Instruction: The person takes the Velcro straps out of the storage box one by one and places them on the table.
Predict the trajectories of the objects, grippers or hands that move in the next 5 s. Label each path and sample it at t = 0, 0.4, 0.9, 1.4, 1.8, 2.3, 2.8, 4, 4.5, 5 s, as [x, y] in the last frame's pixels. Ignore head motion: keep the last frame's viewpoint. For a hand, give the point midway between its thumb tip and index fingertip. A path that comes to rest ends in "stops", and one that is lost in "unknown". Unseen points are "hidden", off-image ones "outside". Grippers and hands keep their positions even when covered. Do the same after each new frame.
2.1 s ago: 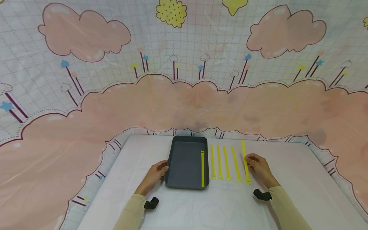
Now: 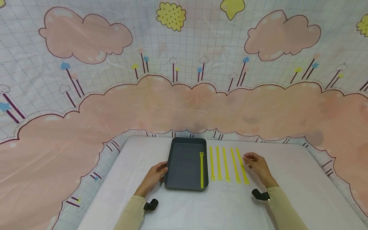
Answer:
right hand: [239, 156] [236, 153] [226, 151] [215, 155] [208, 158] [201, 162] [195, 166] [193, 168] stops

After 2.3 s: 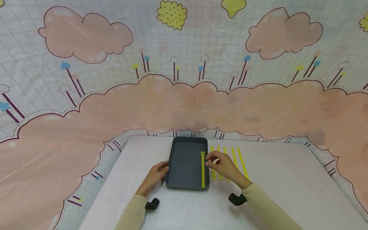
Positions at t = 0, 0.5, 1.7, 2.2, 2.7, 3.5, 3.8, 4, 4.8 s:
yellow Velcro strap: [203, 169] [203, 169] [203, 169] [203, 169] [199, 170] [195, 168] [195, 166] [193, 165] [197, 162]
right hand: [202, 161] [196, 165] [194, 168] [194, 169] [193, 167] [190, 166] [191, 164] [190, 164] [191, 160]

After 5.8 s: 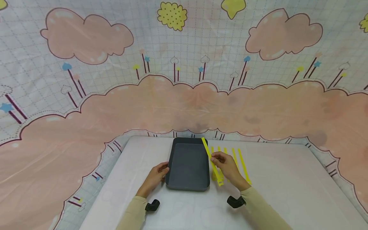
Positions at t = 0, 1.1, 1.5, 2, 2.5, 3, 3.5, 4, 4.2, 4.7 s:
yellow Velcro strap: [212, 162] [233, 166] [238, 165] [247, 162] [253, 162] [253, 162] [252, 165] stops
right hand: [207, 158] [228, 161] [233, 161] [243, 158] [249, 157] [248, 159] [247, 161] [247, 163] [247, 162] [248, 160]

